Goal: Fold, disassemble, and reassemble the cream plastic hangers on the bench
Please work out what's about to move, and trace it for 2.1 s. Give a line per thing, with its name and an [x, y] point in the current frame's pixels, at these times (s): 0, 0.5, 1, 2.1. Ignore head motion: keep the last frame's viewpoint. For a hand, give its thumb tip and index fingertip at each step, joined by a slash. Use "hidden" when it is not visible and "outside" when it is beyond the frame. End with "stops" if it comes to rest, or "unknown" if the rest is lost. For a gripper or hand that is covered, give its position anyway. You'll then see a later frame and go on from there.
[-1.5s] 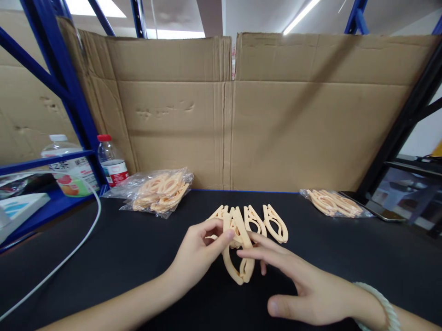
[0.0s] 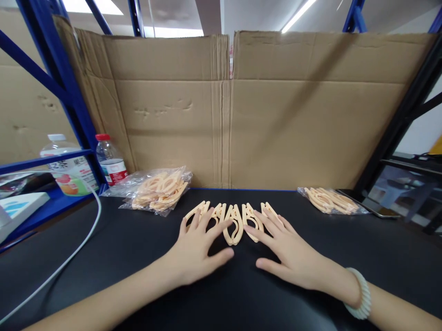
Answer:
cream folding hanger: [233, 224] [234, 221] [237, 204] [239, 196]
cream folding hanger: [270, 215] [270, 214] [269, 202] [267, 194]
cream folding hanger: [252, 222] [252, 218] [253, 202] [253, 196]
cream folding hanger: [217, 218] [217, 217] [222, 201] [224, 194]
cream folding hanger: [197, 214] [196, 214] [204, 200] [208, 193]
left hand: [230, 249]/[230, 221] [239, 266]/[237, 231] [245, 232]/[241, 209] [241, 218]/[239, 200]
right hand: [259, 262]/[246, 227] [253, 267]/[242, 230] [249, 231]/[244, 210] [253, 213]/[252, 204]

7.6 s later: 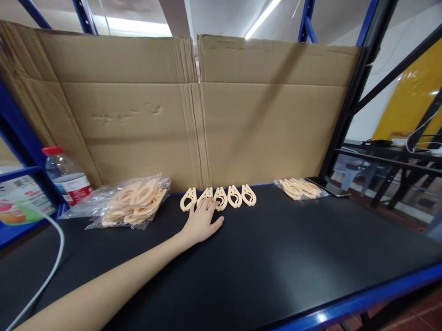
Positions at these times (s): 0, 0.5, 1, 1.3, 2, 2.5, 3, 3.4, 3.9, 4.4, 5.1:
cream folding hanger: [249, 195] [249, 195] [249, 195] [249, 195] [249, 195] [250, 196] [268, 204] [269, 193] [253, 205] [252, 267] [240, 229]
clear plastic bag: [92, 201] [99, 203] [172, 191] [226, 244] [231, 244] [231, 242] [231, 242] [231, 241] [232, 242] [229, 240] [227, 243]
left hand: [221, 218]/[221, 205] [177, 188]/[174, 176] [185, 212]/[190, 210] [244, 283]/[249, 251] [220, 265]/[234, 243] [214, 265]/[225, 266] [219, 266]/[234, 258] [219, 265]/[236, 253] [221, 267]/[238, 255] [219, 271]/[237, 249] [220, 272]/[241, 246]

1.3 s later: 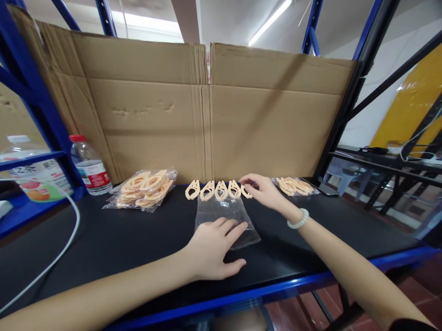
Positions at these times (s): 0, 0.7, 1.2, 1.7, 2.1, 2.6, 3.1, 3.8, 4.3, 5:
cream folding hanger: [247, 190] [247, 190] [248, 190] [264, 197] [265, 187] [251, 193] [247, 235] [238, 214] [235, 206] [239, 213]
clear plastic bag: [227, 221] [230, 224] [230, 223] [230, 222] [231, 222] [231, 222] [228, 220] [228, 222] [226, 223] [232, 232]
left hand: [240, 252]/[245, 230] [220, 240]/[233, 224] [215, 239]/[225, 241] [219, 240]/[232, 235] [219, 240]/[234, 231] [221, 241]/[236, 232] [219, 244]/[235, 227] [220, 244]/[239, 224] [221, 245]/[239, 226] [219, 246]/[236, 237]
right hand: [245, 186]/[239, 185] [237, 207]/[230, 196] [257, 191]/[242, 185] [277, 200]/[266, 197] [273, 183]/[269, 184] [262, 184]/[262, 180] [257, 242]/[255, 240] [239, 234]/[239, 238] [236, 224]/[239, 229] [242, 192]/[236, 188]

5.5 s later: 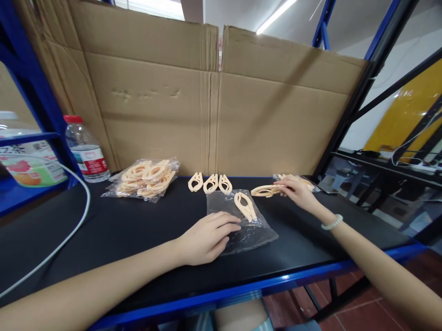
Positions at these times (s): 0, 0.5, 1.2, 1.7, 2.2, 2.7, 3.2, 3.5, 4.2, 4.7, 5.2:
cream folding hanger: [225, 185] [225, 185] [225, 185] [225, 185] [225, 185] [226, 185] [244, 185] [245, 186] [260, 180] [262, 232] [241, 211]
cream folding hanger: [267, 190] [252, 238] [223, 206] [221, 204] stops
left hand: [227, 239]/[243, 233] [226, 231]/[243, 223] [221, 232]/[245, 219] [225, 233]/[247, 221] [227, 232]/[240, 236] [225, 230]/[238, 234] [226, 231]/[238, 237] [226, 232]/[238, 235] [229, 229]/[237, 221] [218, 222]/[235, 216] [223, 220]/[239, 215]
right hand: [279, 186]/[273, 186] [274, 257]/[270, 265] [231, 236]/[225, 232] [245, 242]/[230, 239] [246, 180]/[234, 180] [228, 182]/[221, 180] [257, 186]/[249, 185] [257, 191]/[250, 188] [268, 175]/[267, 174] [282, 237]/[275, 239] [250, 232]/[247, 233]

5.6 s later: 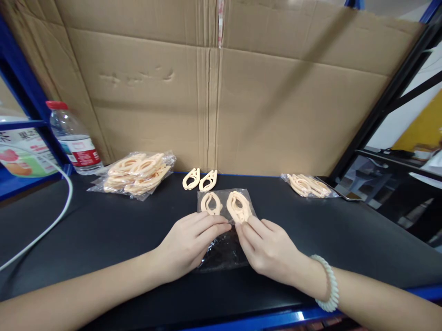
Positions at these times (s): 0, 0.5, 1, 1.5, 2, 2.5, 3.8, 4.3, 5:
cream folding hanger: [239, 209] [237, 202] [232, 196] [229, 204] stops
cream folding hanger: [208, 181] [208, 181] [208, 181] [208, 181] [206, 182] [225, 178] [207, 207] [203, 201] [203, 201]
clear plastic bag: [227, 230] [227, 229] [225, 230] [227, 229] [226, 231] [226, 229] [220, 229] [218, 233] [220, 236]
left hand: [212, 233]/[232, 229] [214, 234]/[233, 234] [214, 235]/[233, 236] [207, 237]/[220, 245] [204, 239]/[216, 248] [203, 238]/[216, 247] [202, 224]/[217, 222] [201, 234]/[205, 243] [198, 248]/[194, 258]
right hand: [244, 237]/[244, 241] [239, 226]/[236, 224] [231, 230]/[231, 210] [240, 201]/[240, 205] [217, 176]/[205, 175] [238, 174]/[230, 174] [206, 239]/[204, 232] [226, 217]/[216, 230] [191, 179]/[186, 178]

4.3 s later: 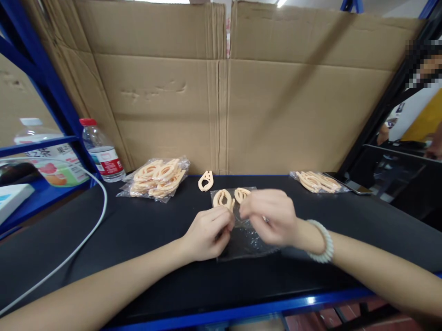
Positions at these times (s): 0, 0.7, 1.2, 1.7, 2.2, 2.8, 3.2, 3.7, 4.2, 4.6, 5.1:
cream folding hanger: [242, 195] [242, 195] [242, 195] [242, 195] [242, 195] [242, 195] [242, 195] [252, 192] stops
cream folding hanger: [206, 181] [205, 183] [226, 179] [295, 209] [249, 206] [247, 198] [250, 196] [253, 200] [248, 201] [247, 200] [249, 197]
clear plastic bag: [242, 226] [244, 228] [247, 224] [248, 224] [241, 223] [242, 220] [244, 218] [241, 205] [238, 205] [237, 205] [239, 202]
left hand: [227, 228]/[232, 235] [226, 240]/[224, 248] [230, 238]/[229, 247] [230, 231]/[245, 230] [227, 226]/[247, 216] [221, 220]/[237, 213] [215, 234]/[225, 237] [216, 214]/[212, 218] [213, 214]/[219, 220] [217, 229]/[219, 219] [217, 218]/[221, 222]
right hand: [253, 210]/[244, 221] [206, 180]/[201, 180] [237, 178]/[231, 179] [316, 211]/[313, 208] [245, 238]/[245, 235] [263, 210]/[260, 213] [278, 222]/[264, 217] [272, 206]/[272, 211] [267, 209]/[260, 213] [266, 220]/[255, 208] [269, 215]/[256, 207]

